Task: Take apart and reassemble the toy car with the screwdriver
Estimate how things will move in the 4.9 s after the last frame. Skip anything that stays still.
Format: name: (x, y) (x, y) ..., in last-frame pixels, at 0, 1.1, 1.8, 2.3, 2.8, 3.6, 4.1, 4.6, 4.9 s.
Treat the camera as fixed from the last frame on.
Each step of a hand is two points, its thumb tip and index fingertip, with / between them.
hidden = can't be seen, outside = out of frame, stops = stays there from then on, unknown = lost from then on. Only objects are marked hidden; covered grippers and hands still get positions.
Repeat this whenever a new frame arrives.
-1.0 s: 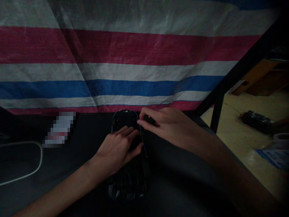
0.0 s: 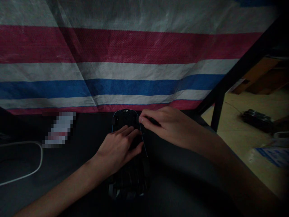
black-handled screwdriver: (152, 121) (152, 121) (150, 121) (152, 125) (151, 123) (145, 122) (144, 119) (150, 121) (149, 111)
right hand: (144, 122)/(142, 124) (145, 123)/(142, 124) (146, 124)/(143, 123) (154, 128)/(149, 134) (154, 130)/(144, 134) (150, 129)/(140, 127) (145, 125)/(137, 115) (143, 105)/(138, 111) (152, 91)/(143, 103)

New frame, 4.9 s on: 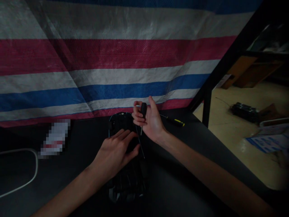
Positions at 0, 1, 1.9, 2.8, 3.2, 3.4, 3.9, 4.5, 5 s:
black-handled screwdriver: (143, 113) (151, 146) (158, 140) (147, 122) (148, 121) (148, 121) (148, 122) (144, 123) (147, 126)
right hand: (144, 95)/(137, 107) (143, 133)/(140, 141) (150, 126)/(148, 134) (140, 122)/(141, 125) (140, 123)/(142, 126) (139, 122)/(142, 124) (141, 123)/(142, 125) (139, 125)/(138, 126) (140, 128)/(138, 129)

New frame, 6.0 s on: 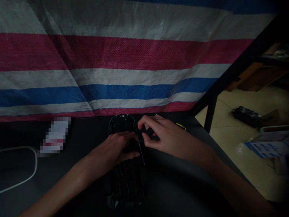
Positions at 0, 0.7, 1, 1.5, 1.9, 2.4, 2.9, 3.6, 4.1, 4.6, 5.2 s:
black-handled screwdriver: (149, 133) (149, 136) (150, 136) (149, 137) (150, 135) (151, 135) (151, 135) (145, 135) (145, 135) (147, 139) (149, 139)
right hand: (144, 136)/(138, 131) (142, 138)/(139, 140) (145, 139)/(140, 136) (147, 143)/(140, 142) (147, 140)/(141, 137) (144, 137)/(141, 138) (143, 135)/(142, 137) (148, 137)/(141, 140) (140, 136)/(137, 135) (151, 139)/(145, 149) (141, 137)/(140, 131)

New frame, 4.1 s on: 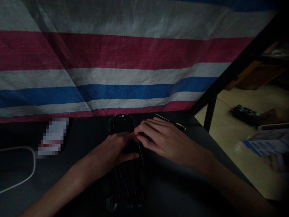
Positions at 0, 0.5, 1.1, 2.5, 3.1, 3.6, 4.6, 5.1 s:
black-handled screwdriver: (144, 136) (147, 140) (148, 140) (153, 159) (152, 155) (151, 154) (150, 161) (149, 162)
left hand: (139, 156)/(140, 145) (140, 156)/(140, 148) (140, 156)/(141, 144) (142, 156)/(139, 148) (139, 154)/(136, 148) (140, 155)/(139, 148) (139, 147)/(136, 146) (139, 143)/(137, 143)
right hand: (140, 137)/(136, 136) (151, 140)/(145, 151) (141, 138)/(140, 132) (143, 153)/(140, 150) (143, 153)/(140, 151) (143, 153)/(139, 151) (143, 147)/(139, 148) (142, 147)/(138, 148)

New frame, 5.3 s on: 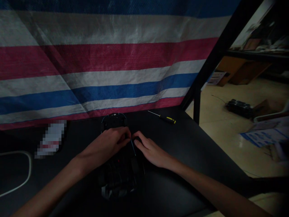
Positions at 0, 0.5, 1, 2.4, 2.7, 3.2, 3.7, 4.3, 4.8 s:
black-handled screwdriver: (141, 154) (141, 154) (141, 154) (151, 137) (157, 127) (114, 125) (94, 131) (95, 134) (94, 136)
left hand: (130, 140)/(130, 142) (129, 140)/(129, 139) (132, 139)/(128, 142) (142, 135)/(139, 135) (132, 126)/(135, 125) (100, 137)/(102, 122) (101, 144)/(103, 124) (100, 144)/(102, 124) (101, 143)/(103, 131)
right hand: (134, 141)/(131, 143) (134, 141)/(131, 143) (134, 141)/(131, 142) (149, 122)/(145, 125) (157, 115)/(154, 119) (105, 128)/(108, 129) (82, 138)/(88, 137) (85, 139)/(90, 138) (83, 140)/(87, 138)

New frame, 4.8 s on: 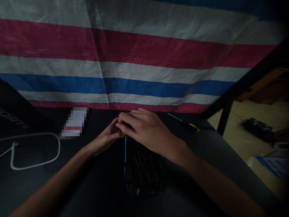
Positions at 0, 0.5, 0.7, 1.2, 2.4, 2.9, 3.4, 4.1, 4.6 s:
left hand: (125, 134)/(126, 123) (125, 135)/(126, 120) (125, 135)/(126, 118) (124, 135)/(126, 117) (123, 135)/(124, 116) (124, 135)/(126, 118) stops
right hand: (118, 127)/(119, 126) (123, 127)/(119, 125) (127, 128)/(120, 125) (126, 131)/(123, 125) (122, 125)/(126, 123) (124, 131)/(122, 128) stops

